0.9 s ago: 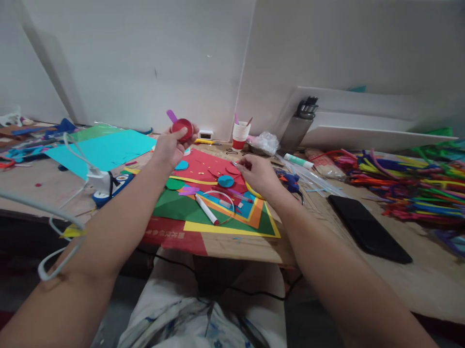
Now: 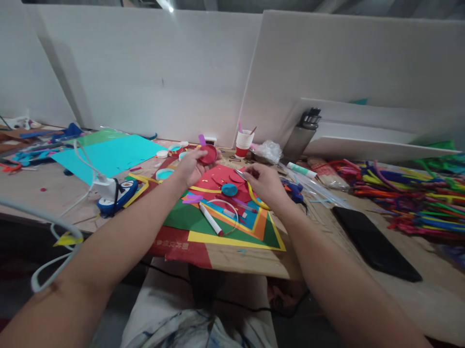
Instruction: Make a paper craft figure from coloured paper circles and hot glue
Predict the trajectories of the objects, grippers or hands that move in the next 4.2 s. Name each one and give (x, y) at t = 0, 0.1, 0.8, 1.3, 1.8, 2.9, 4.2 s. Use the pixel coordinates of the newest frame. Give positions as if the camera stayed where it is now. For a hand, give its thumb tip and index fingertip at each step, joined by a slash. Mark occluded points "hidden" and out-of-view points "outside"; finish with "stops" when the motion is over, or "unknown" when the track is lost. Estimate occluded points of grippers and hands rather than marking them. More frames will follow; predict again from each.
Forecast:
red paper disc with purple tab: (209, 154) (215, 160) (229, 172) (229, 174) (231, 173) (236, 171) (237, 175)
left hand: (208, 153)/(213, 147) (217, 158)/(222, 155) (236, 173)/(234, 171) (234, 169)/(231, 171) (235, 171)/(233, 171) (236, 175)/(239, 170) (235, 173)/(242, 171)
right hand: (244, 173)/(243, 176) (241, 172)/(240, 174) (238, 174)/(234, 178) (237, 175)/(235, 180) (238, 174)/(234, 177) (245, 170)/(244, 168) (245, 170)/(242, 169)

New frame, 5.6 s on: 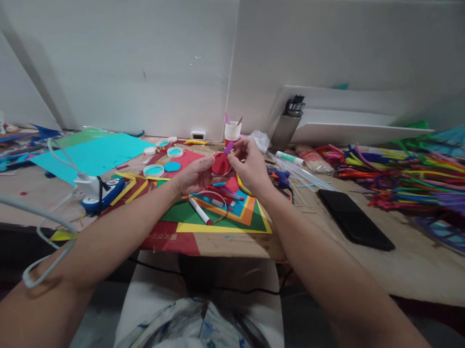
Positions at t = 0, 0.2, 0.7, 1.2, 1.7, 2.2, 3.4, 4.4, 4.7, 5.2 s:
red paper disc with purple tab: (222, 163) (221, 164) (219, 166) (219, 167) (219, 168) (220, 170) (225, 180) (220, 184) stops
blue hot glue gun: (281, 177) (281, 177) (281, 177) (281, 177) (281, 177) (281, 177) (281, 177) (281, 177) (282, 166) (284, 145)
left hand: (216, 157)/(229, 159) (213, 155)/(230, 159) (214, 159)/(228, 160) (214, 157)/(230, 160) (213, 158)/(228, 159) (214, 159)/(228, 165) (197, 150)/(210, 155) (200, 151)/(213, 156) (201, 153)/(212, 155) (198, 150)/(213, 152)
right hand: (230, 156)/(233, 148) (229, 151)/(228, 152) (223, 159)/(224, 156) (227, 161)/(226, 157) (225, 164)/(226, 160) (224, 166)/(225, 164) (227, 177)/(229, 171) (272, 166)/(277, 167) unknown

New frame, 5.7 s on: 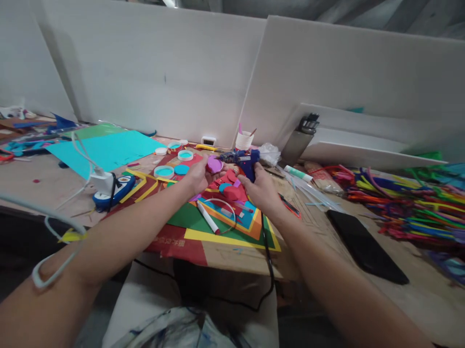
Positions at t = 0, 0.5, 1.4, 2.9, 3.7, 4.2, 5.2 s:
blue hot glue gun: (246, 159) (243, 164) (243, 163) (245, 163) (246, 165) (304, 179) (298, 193)
left hand: (207, 154)/(222, 158) (209, 156)/(225, 160) (211, 155)/(226, 159) (216, 156)/(229, 159) (206, 148)/(218, 150) (204, 146)/(218, 150) (208, 150)/(218, 155)
right hand: (239, 173)/(241, 161) (240, 175)/(238, 162) (238, 177)/(237, 162) (240, 176)/(239, 160) (243, 178)/(241, 165) (297, 181)/(298, 183) (233, 193)/(240, 185)

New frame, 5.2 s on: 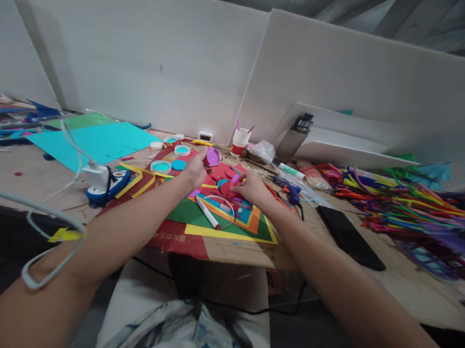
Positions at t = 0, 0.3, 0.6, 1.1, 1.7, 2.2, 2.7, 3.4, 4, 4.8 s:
red paper disc with purple tab: (228, 189) (235, 180) (238, 169) (234, 171) (237, 169) (239, 169) (238, 169) (238, 171) stops
purple round cap: (213, 157) (215, 160) (222, 164) (226, 165) hidden hidden hidden hidden hidden hidden
left hand: (207, 146)/(217, 151) (210, 149)/(221, 155) (219, 153)/(229, 161) (225, 157)/(235, 160) (229, 160)/(238, 158) (234, 162)/(242, 160) (232, 161)/(240, 161) (237, 162)/(242, 165) (241, 170)/(240, 166) (239, 173)/(235, 171)
right hand: (230, 189)/(237, 181) (238, 175)/(243, 178) (238, 166)/(242, 164) (239, 168)/(237, 168) (242, 168)/(239, 167) (244, 169)/(241, 168) (243, 167)/(240, 166) (242, 169)/(241, 170) (238, 168)/(241, 162) (236, 176)/(234, 174)

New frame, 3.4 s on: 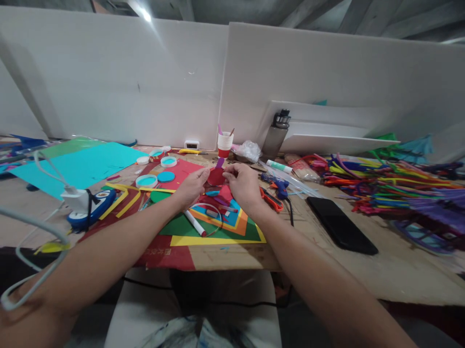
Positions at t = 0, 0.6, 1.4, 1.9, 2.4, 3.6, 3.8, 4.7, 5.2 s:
red paper disc with purple tab: (216, 177) (214, 176) (219, 177) (218, 179) (218, 175) (191, 160) (185, 153) stops
left hand: (215, 168)/(223, 169) (221, 175)/(222, 171) (221, 178)/(218, 177) (220, 179)/(215, 177) (217, 176)/(218, 173) (194, 159)/(190, 158) (188, 155)/(184, 151) stops
right hand: (225, 173)/(224, 174) (220, 173)/(223, 167) (220, 181)/(219, 180) (219, 180)/(217, 179) (222, 177)/(220, 172) (220, 185)/(218, 184) (222, 184)/(218, 185) (193, 199)/(189, 203) (187, 201)/(185, 200)

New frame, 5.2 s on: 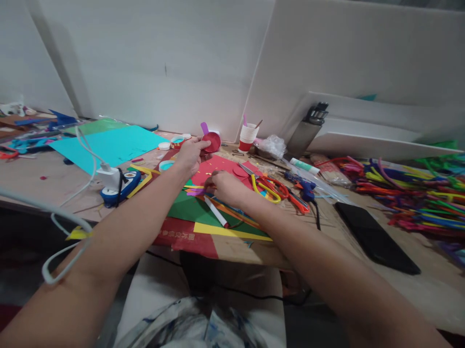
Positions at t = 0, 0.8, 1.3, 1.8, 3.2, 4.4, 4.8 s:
red paper disc with purple tab: (211, 142) (211, 143) (208, 139) (210, 142) (225, 161) (226, 160) (221, 158)
blue hot glue gun: (306, 187) (306, 187) (306, 187) (306, 187) (306, 187) hidden (287, 148)
small purple paper strip: (195, 192) (194, 192) (204, 178) (230, 171) (252, 190) (249, 196) (249, 196)
left hand: (212, 141)/(210, 139) (212, 142)/(211, 140) (209, 140)/(208, 136) (212, 142)/(210, 138) (227, 157)/(227, 157) (228, 157)/(225, 158) (223, 154)/(217, 157)
right hand: (207, 189)/(204, 188) (202, 192)/(199, 190) (213, 181)/(209, 181) (234, 175)/(236, 175) (251, 189)/(247, 191) unknown

